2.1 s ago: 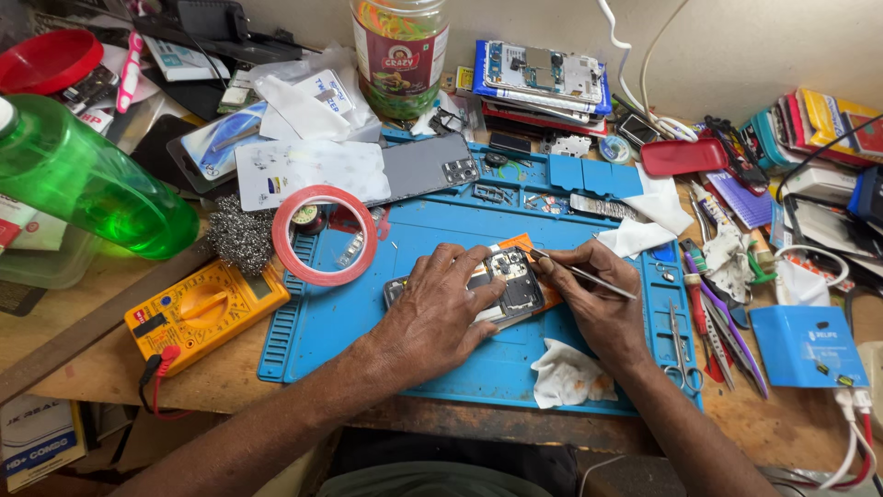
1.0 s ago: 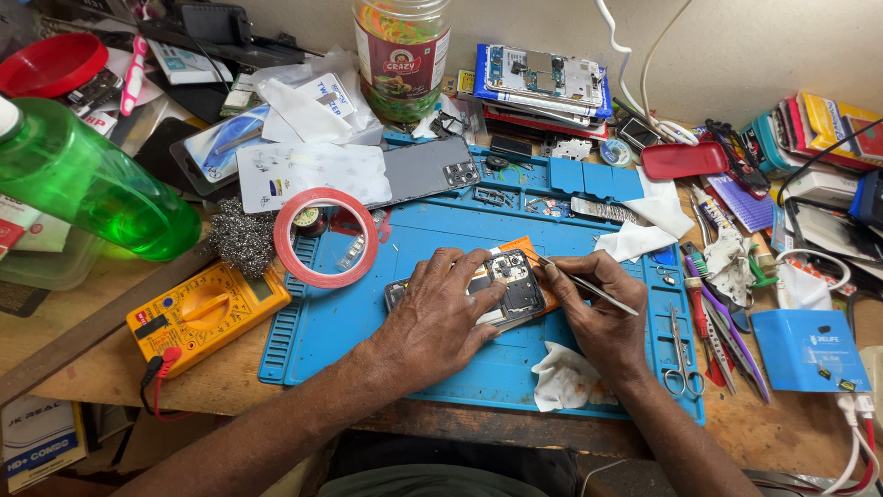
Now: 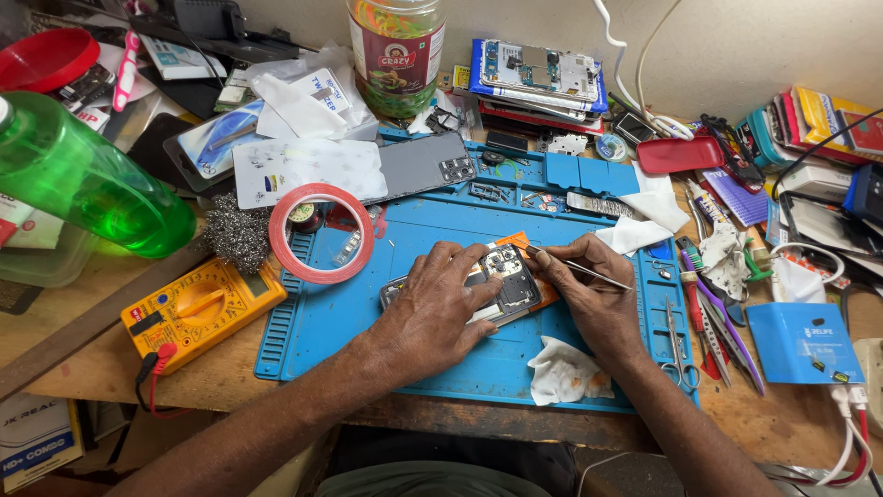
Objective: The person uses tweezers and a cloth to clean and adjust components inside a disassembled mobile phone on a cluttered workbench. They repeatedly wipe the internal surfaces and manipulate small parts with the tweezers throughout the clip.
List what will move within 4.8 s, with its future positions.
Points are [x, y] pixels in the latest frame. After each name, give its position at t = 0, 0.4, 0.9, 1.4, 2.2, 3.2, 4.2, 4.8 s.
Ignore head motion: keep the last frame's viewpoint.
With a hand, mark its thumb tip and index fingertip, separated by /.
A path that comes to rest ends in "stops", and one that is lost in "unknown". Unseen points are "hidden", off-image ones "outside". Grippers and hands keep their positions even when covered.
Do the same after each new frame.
flat orange and white packet: [537, 269] [537, 269] [537, 269] [537, 269] [537, 269] [540, 267] [481, 377] [487, 350]
metal tweezers: [582, 269] [589, 267] [588, 267] [621, 260] [671, 260] [622, 302] [564, 341] [588, 414]
left hand: [491, 332]/[496, 285] [490, 333]/[497, 283] [490, 332]/[495, 283] [503, 271]/[512, 245] [506, 238]/[511, 238] [444, 196]/[428, 204] [422, 282]/[466, 240] [483, 352]/[501, 284]
right hand: [547, 261]/[546, 259] [549, 258]/[546, 255] [547, 256]/[544, 255] [574, 244]/[571, 239] [597, 235]/[599, 228] [554, 268]/[542, 243] [503, 372]/[527, 307] [550, 371]/[547, 347]

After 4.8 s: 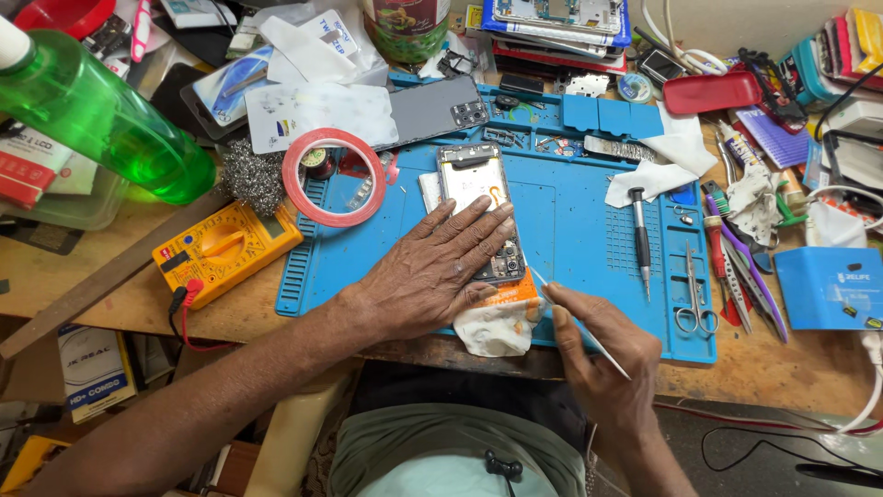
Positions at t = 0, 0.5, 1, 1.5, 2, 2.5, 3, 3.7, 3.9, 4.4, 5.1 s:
metal tweezers: [579, 324] [556, 324] [550, 312] [574, 312] [632, 296] [627, 238] [621, 222] stops
stained white cloth: [495, 329] [495, 329] [495, 329] [495, 329] [495, 329] [495, 329] [544, 296] [417, 207] [308, 131] outside outside
left hand: [492, 292]/[510, 223] [485, 287]/[506, 219] [482, 286]/[505, 222] [485, 286]/[506, 216] [519, 255]/[518, 251] [493, 225]/[497, 220] [387, 257]/[400, 240] [398, 203]/[401, 197] [303, 163]/[299, 134] [98, 42]/outside [109, 39]/outside
right hand: [560, 310]/[557, 286] [543, 308]/[544, 285] [536, 298]/[537, 278] [562, 291]/[558, 276] [623, 280]/[613, 262] [610, 244]/[643, 229] [558, 293]/[550, 291] [448, 201]/[436, 176] [359, 139]/[344, 109] outside outside

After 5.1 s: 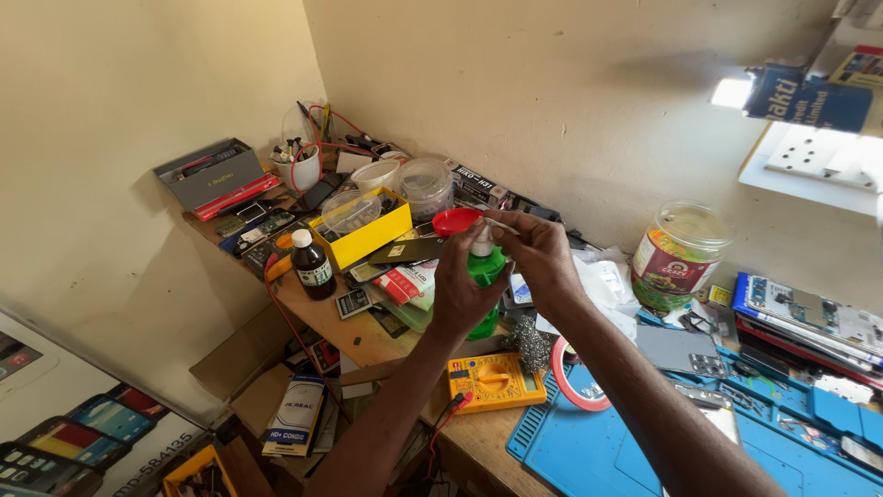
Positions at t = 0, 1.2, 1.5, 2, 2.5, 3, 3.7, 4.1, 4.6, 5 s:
disassembled phone: [711, 421] outside outside outside stops
stained white cloth: [494, 224] outside outside outside outside outside outside outside outside outside
left hand: [514, 267]/[479, 221] outside outside outside outside outside outside outside outside outside
right hand: [494, 235]/[487, 218] outside outside outside outside outside outside outside outside outside

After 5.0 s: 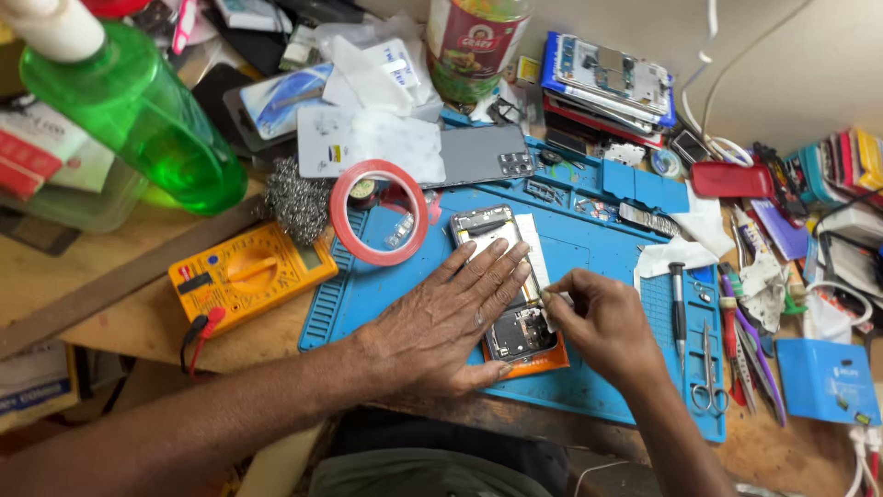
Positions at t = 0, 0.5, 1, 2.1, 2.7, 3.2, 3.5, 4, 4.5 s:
disassembled phone: [504, 283] [501, 287] [517, 304] stops
stained white cloth: [555, 298] [533, 252] [542, 263] [536, 240] [533, 241] [538, 257] [544, 274] [562, 330] [551, 291]
left hand: [508, 369]/[521, 264] [510, 372]/[520, 257] [508, 397]/[499, 250] [508, 394]/[498, 247] stops
right hand: [543, 282]/[545, 287] [533, 262]/[542, 263] [541, 270]/[549, 270] [535, 250]/[553, 258] [534, 244]/[552, 253] [546, 275]/[547, 274] [543, 284]/[552, 290] [552, 313]/[561, 322] [545, 299]/[556, 302]

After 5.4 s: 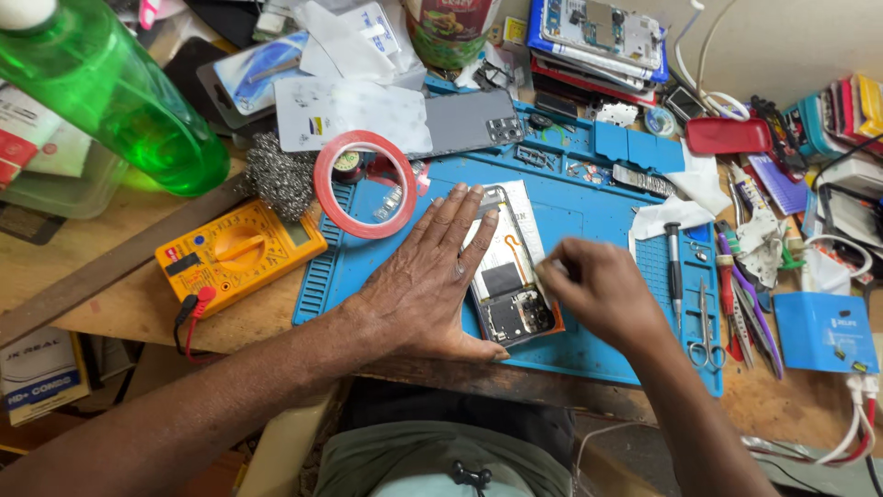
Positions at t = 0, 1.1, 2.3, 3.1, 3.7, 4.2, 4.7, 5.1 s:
stained white cloth: [546, 269] [545, 263] [546, 278] [555, 296] [554, 316] [556, 312] [548, 293] [555, 315]
left hand: [498, 353]/[488, 212] [495, 335]/[490, 199] [496, 333]/[487, 198] [498, 330]/[487, 195] [496, 333]/[489, 196] stops
right hand: [540, 271]/[551, 277] [542, 273]/[547, 280] [541, 265]/[546, 264] [547, 285]/[556, 291] [547, 288]/[551, 289] [552, 290]/[556, 291] [545, 281]/[554, 284] [557, 302]/[561, 303]

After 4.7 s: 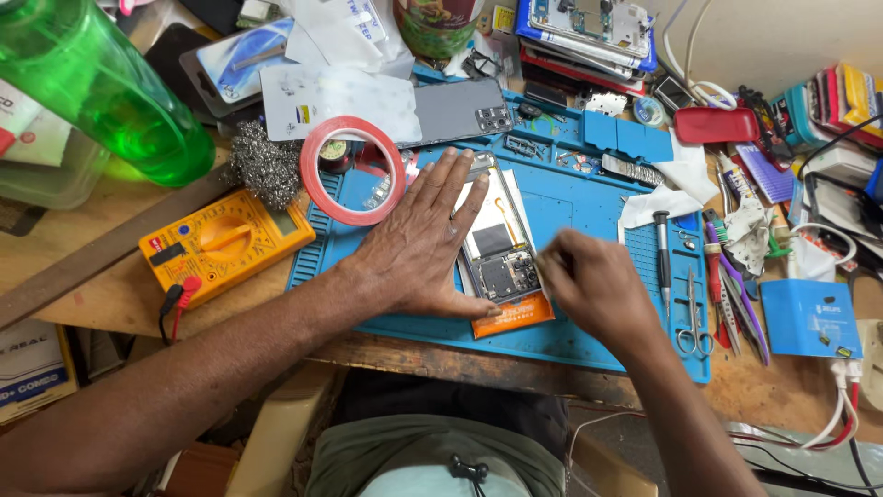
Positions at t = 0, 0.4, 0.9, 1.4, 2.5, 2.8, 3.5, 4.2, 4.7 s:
stained white cloth: [544, 266] [551, 289] [543, 253] [529, 219] [561, 286] [545, 270] [536, 261] [654, 256] [637, 285]
left hand: [490, 309]/[481, 173] [487, 307]/[481, 174] [487, 307]/[477, 170] [491, 306]/[478, 168] [489, 304]/[477, 166] [489, 303]/[480, 168] [489, 305]/[477, 168] [492, 323]/[502, 179] [471, 292]/[477, 280]
right hand: [540, 254]/[549, 258] [552, 276]/[557, 277] [536, 236]/[543, 242] [527, 217]/[537, 221] [563, 280]/[557, 268] [547, 263]/[549, 265] [544, 265]/[549, 266] [674, 272]/[675, 241] [640, 292]/[647, 268]

